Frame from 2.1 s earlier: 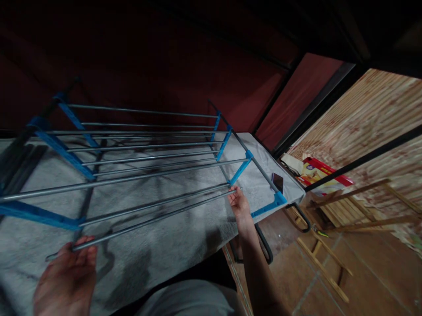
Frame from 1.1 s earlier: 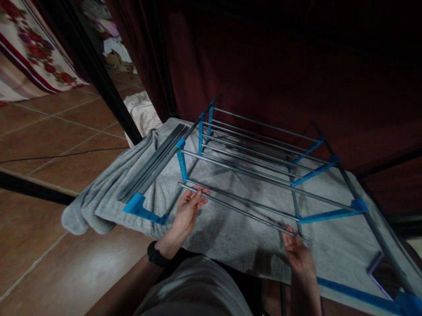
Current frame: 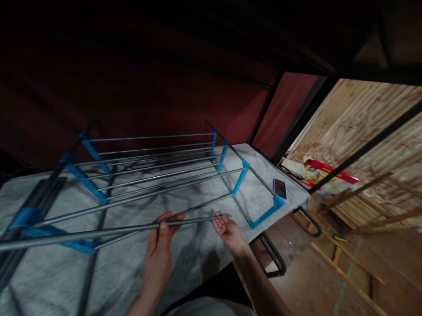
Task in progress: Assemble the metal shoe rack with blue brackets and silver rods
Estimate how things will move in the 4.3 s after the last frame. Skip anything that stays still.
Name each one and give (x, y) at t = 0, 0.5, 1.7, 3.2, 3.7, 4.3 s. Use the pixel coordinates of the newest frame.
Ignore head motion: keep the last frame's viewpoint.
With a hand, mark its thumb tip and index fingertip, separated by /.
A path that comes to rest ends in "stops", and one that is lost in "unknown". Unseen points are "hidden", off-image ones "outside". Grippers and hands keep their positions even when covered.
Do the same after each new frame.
silver metal rod: (131, 229) (137, 146) (190, 230) (184, 245) (192, 237) (186, 229)
left hand: (165, 224)/(169, 216) (170, 209)/(171, 196) (180, 241)/(178, 232) (154, 267)/(156, 263) (155, 263)/(152, 262) (137, 258)/(149, 244)
right hand: (221, 214)/(222, 214) (202, 229)/(198, 233) (248, 189)/(244, 191) (254, 196)/(248, 208) (247, 202)/(245, 210) (235, 207)/(235, 207)

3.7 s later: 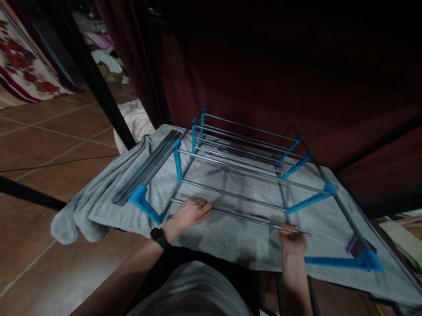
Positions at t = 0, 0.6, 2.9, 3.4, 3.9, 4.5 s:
silver metal rod: (237, 217) (234, 207) (236, 209) (231, 206) (224, 210) (228, 213)
left hand: (209, 213)/(207, 211) (200, 202)/(208, 199) unknown
right hand: (305, 227)/(300, 233) (286, 223)/(286, 223) (315, 210)/(309, 210) (293, 203)/(294, 202) (283, 207)/(283, 207) (271, 220)/(271, 221)

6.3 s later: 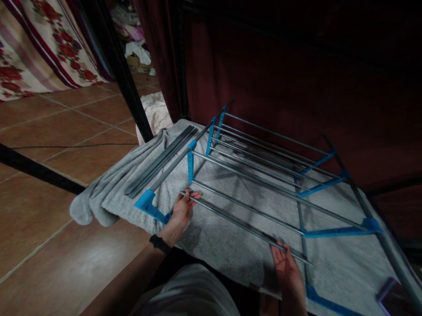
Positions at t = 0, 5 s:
silver metal rod: (240, 225) (227, 203)
right hand: (286, 250)/(284, 247) (312, 227)/(313, 227)

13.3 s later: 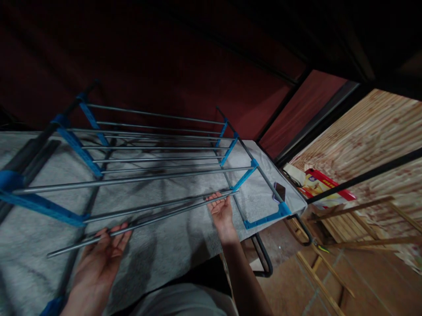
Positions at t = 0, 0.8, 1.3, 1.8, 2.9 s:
right hand: (227, 195)/(219, 195) (227, 195)/(221, 197) (221, 189)/(219, 191) (221, 188)/(219, 190) (235, 194)/(231, 194)

